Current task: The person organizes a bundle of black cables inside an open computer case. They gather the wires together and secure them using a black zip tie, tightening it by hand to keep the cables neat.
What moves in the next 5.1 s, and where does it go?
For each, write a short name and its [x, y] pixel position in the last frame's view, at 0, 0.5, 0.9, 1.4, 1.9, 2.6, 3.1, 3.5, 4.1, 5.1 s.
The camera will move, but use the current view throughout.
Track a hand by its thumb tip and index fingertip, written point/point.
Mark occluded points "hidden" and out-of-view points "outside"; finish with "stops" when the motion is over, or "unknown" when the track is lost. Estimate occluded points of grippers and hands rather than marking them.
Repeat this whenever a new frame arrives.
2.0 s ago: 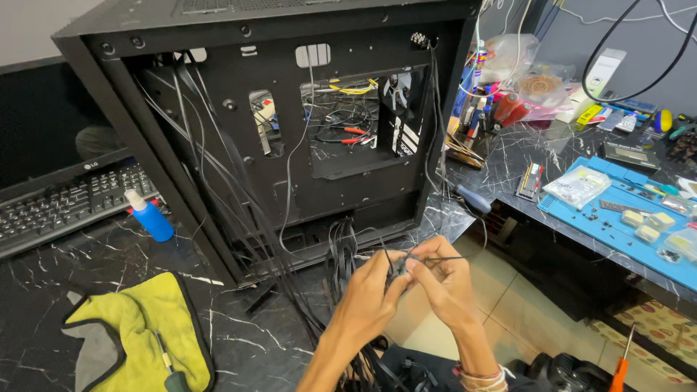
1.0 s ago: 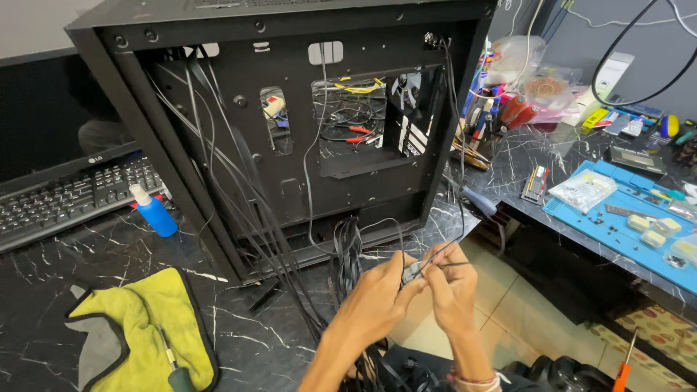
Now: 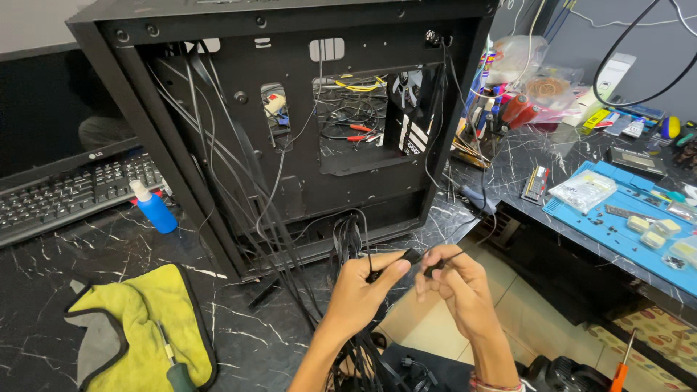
thin black fan cable with Molex connector: [433, 267] [434, 270] [437, 271] [428, 269] [423, 268] [420, 274] [437, 261] [430, 271] [427, 268] [411, 264]
thin black cable with small connector: [392, 265] [389, 269] [384, 269] [373, 274] [377, 268] [387, 270] [383, 258] [389, 263] [387, 260] [399, 258]
left hand: [406, 263]/[416, 252] [406, 262]/[413, 263] [402, 264]/[407, 276] [399, 254]/[394, 270] [404, 258]/[400, 275] [408, 272]/[382, 290] [384, 273]/[404, 252] [402, 273]/[409, 246] [410, 270]/[407, 273] [393, 251]/[407, 246]
right hand: [434, 271]/[427, 268] [416, 271]/[421, 273] [439, 285]/[416, 260] [425, 277]/[447, 305] [430, 269]/[439, 295] [424, 274]/[436, 302] [450, 262]/[458, 289] [442, 269]/[457, 295] [439, 265]/[453, 291] [420, 270]/[423, 296]

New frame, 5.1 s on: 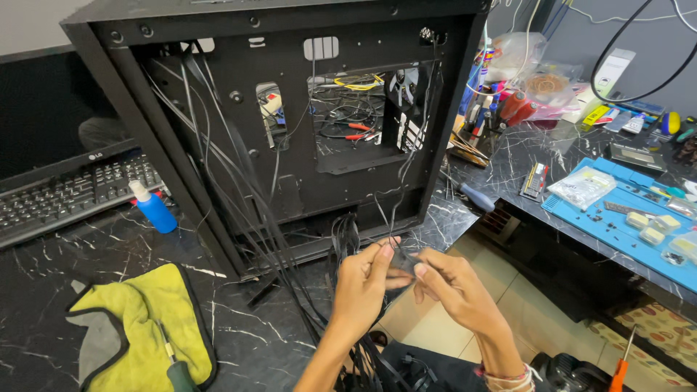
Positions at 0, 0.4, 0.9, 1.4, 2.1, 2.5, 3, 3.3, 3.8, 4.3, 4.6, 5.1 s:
thin black fan cable with Molex connector: [407, 260] [406, 263] [392, 261] [373, 268] [329, 266] [371, 262] [393, 244] [379, 241] [381, 256] [379, 259] [377, 259] [370, 277]
thin black cable with small connector: [395, 255] [396, 260] [381, 258] [365, 266] [324, 261] hidden hidden hidden hidden hidden hidden hidden
black cable with Molex plug: hidden hidden hidden hidden hidden [310, 273] [337, 244] [331, 239] [335, 249] [336, 251] [335, 253] [336, 258]
left hand: [389, 248]/[404, 243] [391, 252]/[403, 265] [249, 262]/[261, 269] [235, 241]/[226, 236] [259, 305]/[251, 289] [328, 294]/[313, 264] [341, 256]/[346, 238] [340, 249]/[343, 228] [345, 261]/[349, 241] [347, 262]/[356, 239] [347, 264]/[354, 242] [341, 268]/[355, 248]
right hand: [416, 266]/[419, 292] [416, 264]/[418, 291] [407, 258]/[424, 278] [389, 273]/[406, 283] [338, 278]/[335, 264] [367, 269]/[377, 249] [386, 256]/[391, 233] [378, 245]/[375, 236] [374, 267]/[369, 245] [365, 270]/[362, 246] [365, 273]/[370, 253] [368, 295]/[368, 266]

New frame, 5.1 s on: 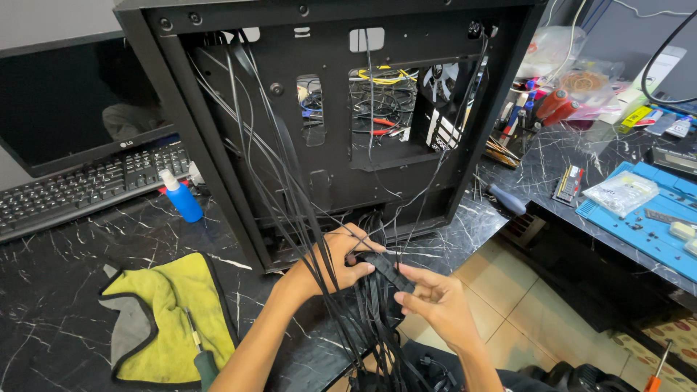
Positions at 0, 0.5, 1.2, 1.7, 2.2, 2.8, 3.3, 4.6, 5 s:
thin black fan cable with Molex connector: [399, 279] [424, 252] [426, 252] [425, 258] [417, 270] [411, 274] [428, 263] [426, 270] [410, 260]
black cable with Molex plug: [366, 258] [376, 257] [371, 255] [365, 248] [368, 244] [370, 245] [368, 245] [367, 248] [372, 249]
left hand: [370, 268]/[386, 249] [387, 268]/[397, 249] [378, 269]/[394, 255] [381, 264]/[383, 246] [379, 252]/[387, 239] [380, 253]/[388, 242] [379, 254]/[385, 238] [373, 260]/[380, 245] [380, 261]/[385, 244]
right hand: [397, 297]/[397, 267] [428, 258]/[419, 243] [440, 243]/[416, 237] [428, 245]/[405, 237] [411, 253]/[403, 251] [406, 258]/[401, 251] [421, 261]/[427, 250] [436, 263]/[429, 251] [402, 270]/[398, 256]

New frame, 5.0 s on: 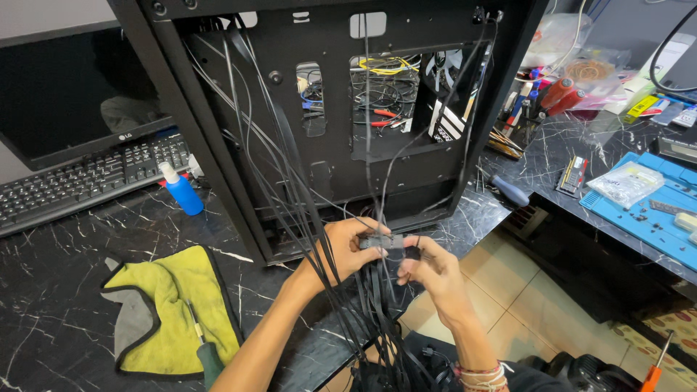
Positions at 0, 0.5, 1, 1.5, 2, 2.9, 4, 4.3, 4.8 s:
black cable with Molex plug: [375, 241] [361, 231] [370, 230] [373, 231] [376, 232] [379, 242] [379, 240] [373, 236] [381, 250]
left hand: [382, 253]/[387, 236] [350, 239]/[345, 220] [346, 270]/[359, 240] [338, 278]/[357, 272] [380, 241]/[375, 219] [392, 254]/[385, 247] [387, 243]/[367, 254] [370, 237]/[367, 238] [383, 270]/[378, 259]
right hand: [404, 262]/[401, 248] [410, 234]/[403, 242] [410, 233]/[402, 241] [409, 228]/[402, 238] [405, 233]/[399, 248] [386, 239]/[389, 259] [397, 231]/[398, 252] [397, 226]/[403, 250] [392, 233]/[399, 257]

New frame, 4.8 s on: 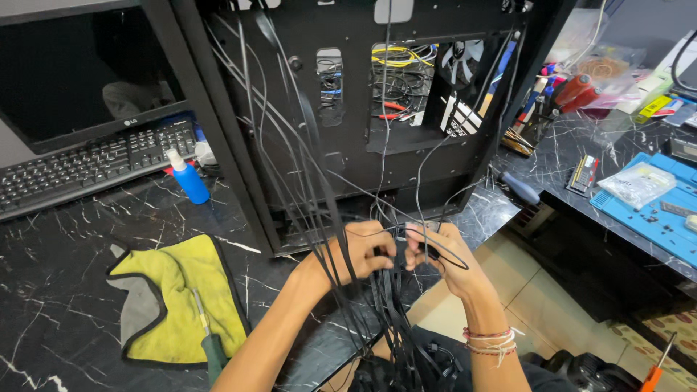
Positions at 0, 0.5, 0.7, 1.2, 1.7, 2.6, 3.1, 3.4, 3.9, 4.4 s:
thin black fan cable with Molex connector: [429, 249] [436, 249] [438, 245] [431, 238] [424, 229] [423, 233] [427, 244] [429, 245] [440, 267] [442, 252]
black cable with Molex plug: [392, 244] [401, 233] [398, 233] [396, 237] [399, 230] [403, 228] [403, 242] [406, 247] [412, 257] [392, 233]
left hand: [394, 264]/[390, 253] [399, 235]/[393, 239] [392, 235]/[395, 231] [404, 249]/[397, 234] [400, 242]/[392, 227] [404, 230]/[414, 237] [423, 248]/[413, 264] [430, 252]/[410, 269] [427, 269]/[428, 276] [410, 240]/[393, 244]
right hand: [405, 227]/[411, 251] [414, 227]/[418, 250] [417, 216]/[417, 243] [426, 208]/[415, 231] [428, 212]/[408, 231] [416, 224]/[415, 249] [411, 246]/[413, 268] [419, 250]/[418, 268] [422, 264]/[424, 287] [427, 228]/[429, 255]

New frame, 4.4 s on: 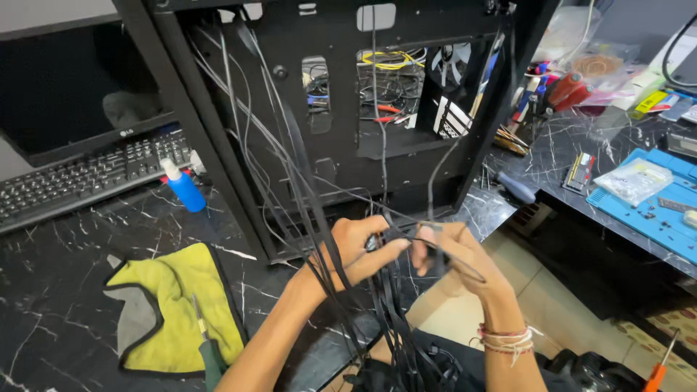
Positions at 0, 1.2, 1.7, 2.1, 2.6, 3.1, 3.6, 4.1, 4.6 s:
thin black fan cable with Molex connector: [433, 255] [433, 251] [427, 234] [422, 236] [420, 233] [420, 235] [420, 235] [420, 238] [420, 232]
black cable with Molex plug: [383, 237] [383, 237] [383, 240] [385, 239] [386, 237] [388, 241] [390, 240] [394, 250] [394, 243]
left hand: [402, 244]/[385, 249] [383, 249]/[388, 220] [379, 246]/[392, 242] [378, 242]/[392, 235] [379, 244]/[392, 231] [379, 246]/[395, 235] [393, 245]/[396, 249] [404, 260]/[400, 268] [409, 244]/[403, 257]
right hand: [418, 232]/[421, 259] [416, 228]/[409, 251] [411, 232]/[408, 249] [406, 239]/[405, 256] [405, 236]/[405, 254] [404, 236]/[406, 255] [401, 237]/[401, 257] [404, 242]/[405, 260] [407, 230]/[408, 249]

